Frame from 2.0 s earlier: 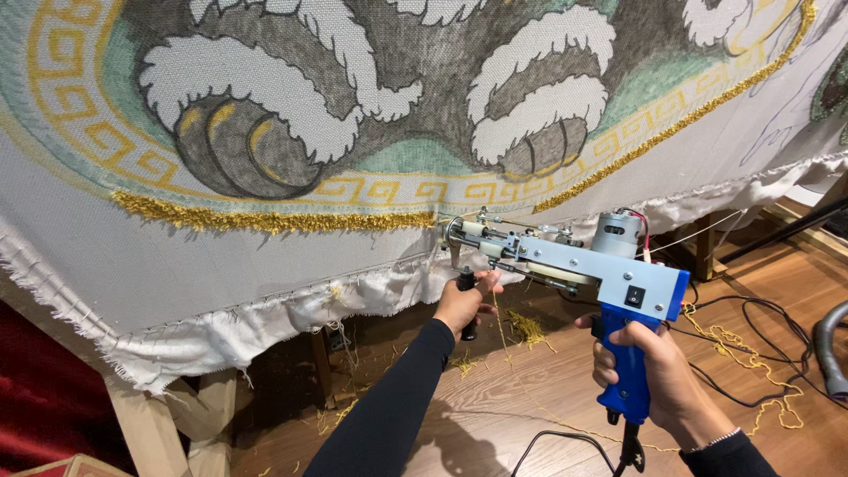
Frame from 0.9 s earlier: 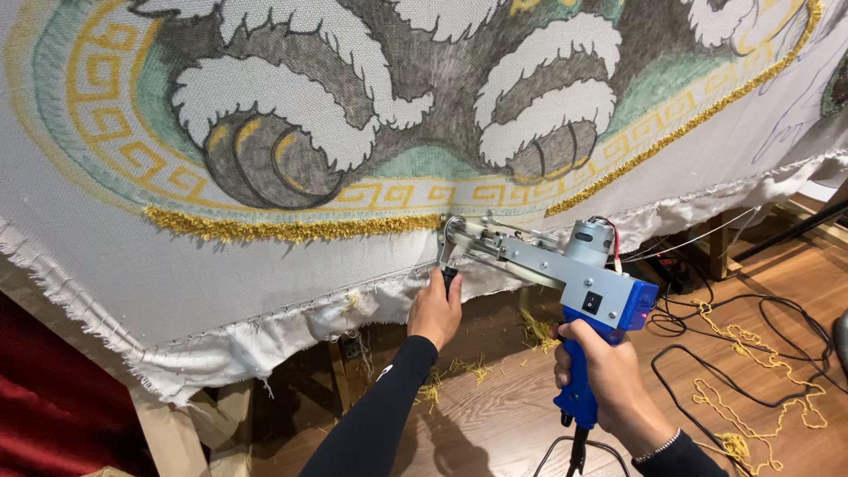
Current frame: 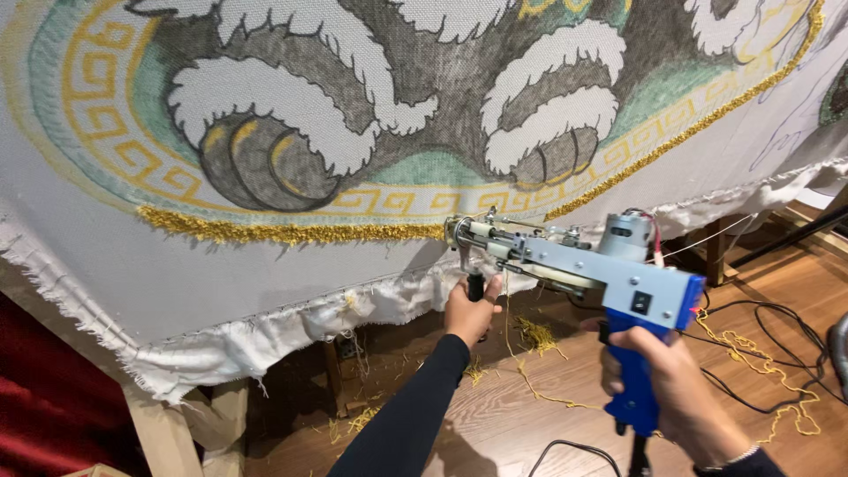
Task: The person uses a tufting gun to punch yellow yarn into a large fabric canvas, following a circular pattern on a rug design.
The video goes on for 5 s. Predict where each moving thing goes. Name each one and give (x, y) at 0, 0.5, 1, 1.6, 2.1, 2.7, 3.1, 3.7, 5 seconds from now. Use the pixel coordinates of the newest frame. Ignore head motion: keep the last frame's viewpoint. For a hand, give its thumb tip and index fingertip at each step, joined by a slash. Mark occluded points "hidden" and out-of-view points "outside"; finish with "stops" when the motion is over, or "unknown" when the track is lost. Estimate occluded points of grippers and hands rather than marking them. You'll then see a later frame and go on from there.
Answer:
blue and silver tufting gun: (607, 274) (648, 285) (635, 286) (622, 281) (628, 281) (629, 281) (614, 276) (578, 278) (629, 274)
left hand: (497, 281)/(486, 288) (519, 279)/(529, 284) (513, 294)/(522, 294) (508, 289)/(508, 291) (514, 291)/(510, 293) (512, 286)/(508, 290) (505, 282)/(500, 286) (462, 278)/(456, 286) (515, 280)/(497, 275)
right hand: (616, 336)/(587, 328) (666, 358)/(617, 340) (651, 354)/(611, 342) (636, 347)/(597, 335) (645, 348)/(608, 336) (645, 345)/(607, 333) (630, 342)/(594, 333) (579, 334)/(563, 335) (643, 341)/(605, 326)

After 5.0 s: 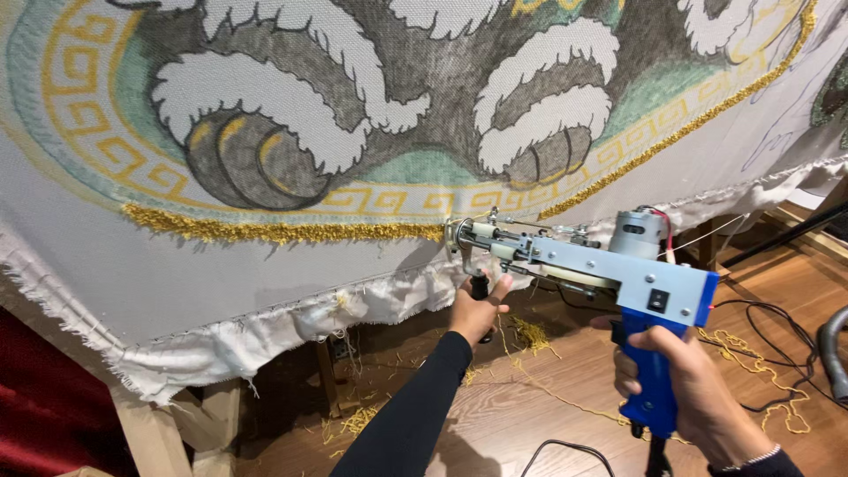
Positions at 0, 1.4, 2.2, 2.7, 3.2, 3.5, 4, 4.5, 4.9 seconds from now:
blue and silver tufting gun: (620, 273) (412, 220) (319, 252) (308, 250) (289, 218) (347, 231) (575, 226) (667, 216) (661, 221)
left hand: (508, 279)/(491, 274) (293, 281)/(314, 278) (204, 318)/(224, 312) (176, 321)/(192, 320) (138, 301)/(157, 300) (193, 306)/(211, 307) (436, 261)/(441, 254) (515, 238)/(516, 239) (508, 239)/(509, 239)
right hand: (634, 340)/(597, 325) (475, 264)/(471, 244) (439, 254)/(444, 258) (406, 265)/(408, 267) (435, 200)/(330, 264) (423, 251)/(391, 276) (639, 240)/(582, 288) (745, 237)/(663, 285) (724, 240)/(650, 291)

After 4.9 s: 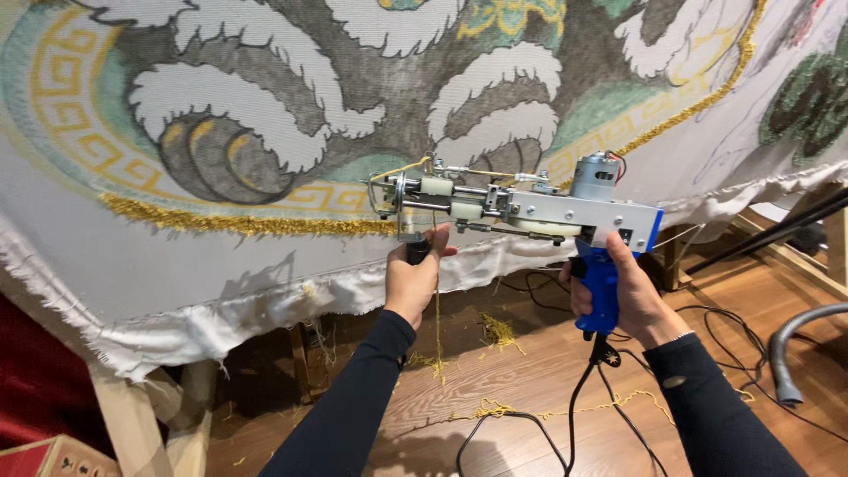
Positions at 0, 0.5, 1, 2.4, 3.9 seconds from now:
blue and silver tufting gun: (570, 217) (588, 239) (591, 269) (556, 279) (537, 274)
left hand: (445, 229)/(451, 231) (465, 254)/(472, 259) (472, 274)/(478, 276) (462, 282)/(460, 286) (443, 279)/(442, 285)
right hand: (617, 234)/(566, 278) (639, 262)/(583, 293) (628, 295)/(580, 325) (565, 302)/(552, 323) (536, 297)/(532, 316)

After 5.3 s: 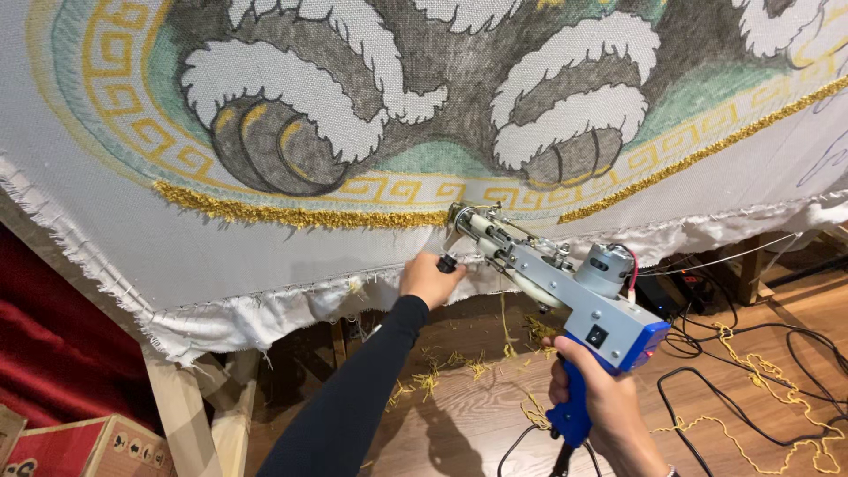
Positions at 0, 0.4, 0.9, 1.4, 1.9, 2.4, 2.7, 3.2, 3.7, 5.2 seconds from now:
blue and silver tufting gun: (579, 298) (629, 302) (642, 303) (622, 298) (605, 290) (574, 288) (575, 281) (618, 284) (660, 292) (633, 289)
left hand: (464, 271)/(449, 280) (517, 286)/(509, 280) (522, 287)/(524, 288) (501, 297)/(508, 298) (500, 288)/(496, 295) (469, 274)/(463, 289) (467, 268)/(461, 281) (509, 276)/(497, 278) (530, 275)/(529, 282) (516, 291)/(521, 294)
right hand: (562, 343)/(550, 349) (632, 358)/(611, 358) (649, 357)/(615, 353) (626, 347)/(593, 347) (608, 336)/(581, 337) (566, 332)/(558, 345) (567, 325)/(559, 339) (629, 336)/(600, 335) (672, 348)/(626, 344) (646, 338)/(609, 338)

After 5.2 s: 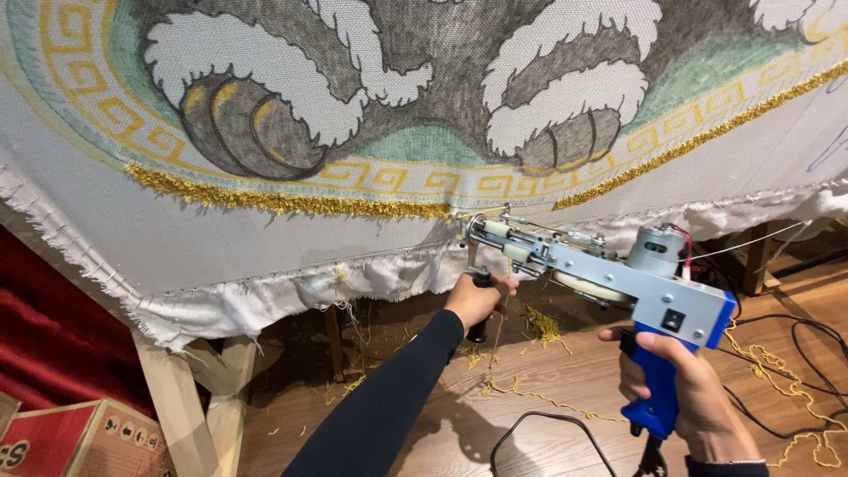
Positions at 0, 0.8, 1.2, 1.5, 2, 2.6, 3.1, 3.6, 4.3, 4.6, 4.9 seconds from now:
blue and silver tufting gun: (631, 284) (614, 281) (586, 281) (579, 280) (584, 272) (645, 282) (658, 289) (665, 295) (645, 292) (631, 291) (626, 286)
left hand: (510, 284)/(516, 286) (507, 277)/(502, 289) (489, 266)/(484, 278) (478, 263)/(466, 280) (479, 252)/(469, 270) (515, 264)/(501, 246) (519, 274)/(524, 270) (481, 247)/(456, 247) (478, 256)/(465, 269) (523, 290)/(505, 268) (513, 282)/(510, 284)
right hand: (641, 335)/(603, 334) (625, 330)/(590, 332) (590, 333)/(573, 331) (577, 329)/(568, 337) (583, 321)/(571, 331) (661, 344)/(617, 335) (676, 353)/(627, 344) (682, 357)/(634, 348) (664, 355)/(616, 346) (649, 351)/(604, 346) (642, 345)/(600, 341)

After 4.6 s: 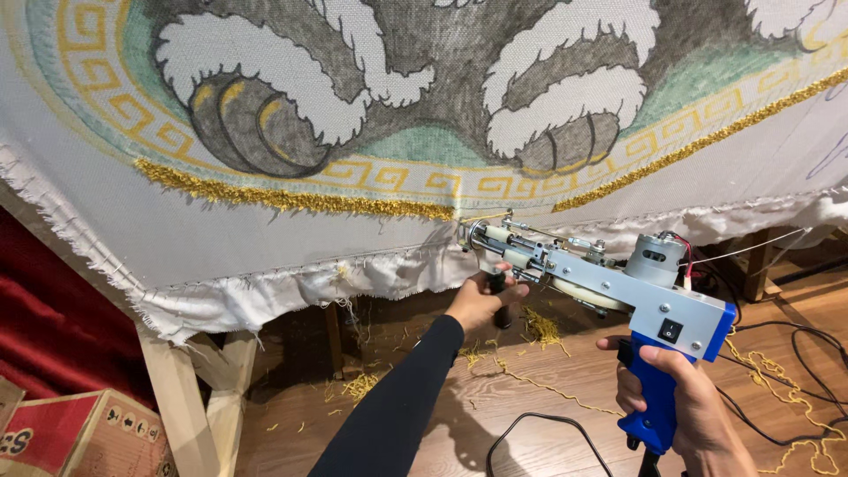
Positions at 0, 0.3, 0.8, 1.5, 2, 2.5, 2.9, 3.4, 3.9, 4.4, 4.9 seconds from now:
blue and silver tufting gun: (631, 291) (626, 287) (609, 279) (573, 277) (577, 270) (646, 274) (662, 284) (630, 279) (613, 273) (583, 273) (589, 272)
left hand: (523, 290)/(506, 268) (513, 282)/(511, 284) (507, 278)/(507, 278) (484, 263)/(479, 276) (473, 253)/(463, 273) (523, 267)/(509, 252) (532, 275)/(527, 284) (516, 281)/(514, 285) (506, 276)/(501, 281) (480, 265)/(475, 274) (483, 262)/(479, 272)
right hand: (646, 351)/(603, 346) (640, 345)/(599, 340) (620, 331)/(583, 331) (572, 326)/(562, 336) (577, 318)/(564, 331) (664, 338)/(616, 340) (686, 351)/(632, 345) (652, 340)/(605, 339) (628, 330)/(588, 332) (582, 321)/(572, 334) (591, 323)/(572, 332)

